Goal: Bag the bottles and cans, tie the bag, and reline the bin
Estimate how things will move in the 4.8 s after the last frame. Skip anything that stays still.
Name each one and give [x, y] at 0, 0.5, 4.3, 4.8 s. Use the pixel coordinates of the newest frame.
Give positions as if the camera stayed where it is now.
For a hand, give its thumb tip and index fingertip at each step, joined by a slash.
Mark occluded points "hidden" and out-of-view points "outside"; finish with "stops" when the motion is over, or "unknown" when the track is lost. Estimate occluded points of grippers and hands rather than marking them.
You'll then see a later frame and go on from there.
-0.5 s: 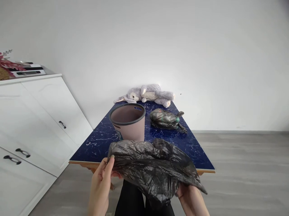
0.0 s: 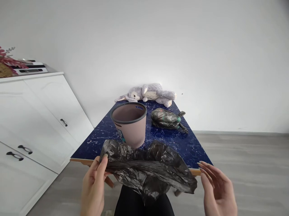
mauve plastic trash bin: [130, 125] [130, 125] [135, 124] [131, 146]
black bin liner: [148, 167] [138, 168] hidden hidden
right hand: [200, 174]/[201, 165] [158, 166]/[155, 170] unknown

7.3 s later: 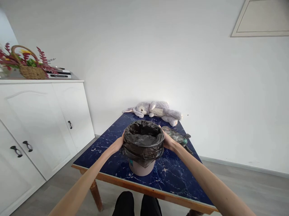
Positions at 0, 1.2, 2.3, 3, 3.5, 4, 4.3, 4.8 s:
mauve plastic trash bin: [143, 154] [189, 160] [195, 159] stops
black bin liner: [144, 142] [193, 149] [202, 149] stops
left hand: [128, 132]/[132, 134] [131, 157]/[129, 148] [128, 157]/[127, 150] [127, 156]/[127, 151] stops
right hand: [157, 126]/[149, 132] [211, 144]/[210, 134] [162, 171]/[159, 173] stops

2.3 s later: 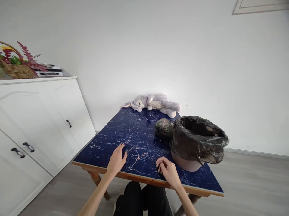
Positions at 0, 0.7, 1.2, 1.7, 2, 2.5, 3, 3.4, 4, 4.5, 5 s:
right hand: [160, 162]/[157, 164] [161, 161]/[158, 165] [161, 160]/[158, 164] [160, 161]/[156, 165] [160, 161]/[156, 165] [160, 161]/[156, 165] [160, 161]/[156, 165] [160, 161]/[156, 164] [160, 161]/[156, 164] [160, 162]/[156, 165] [157, 139]/[156, 127]

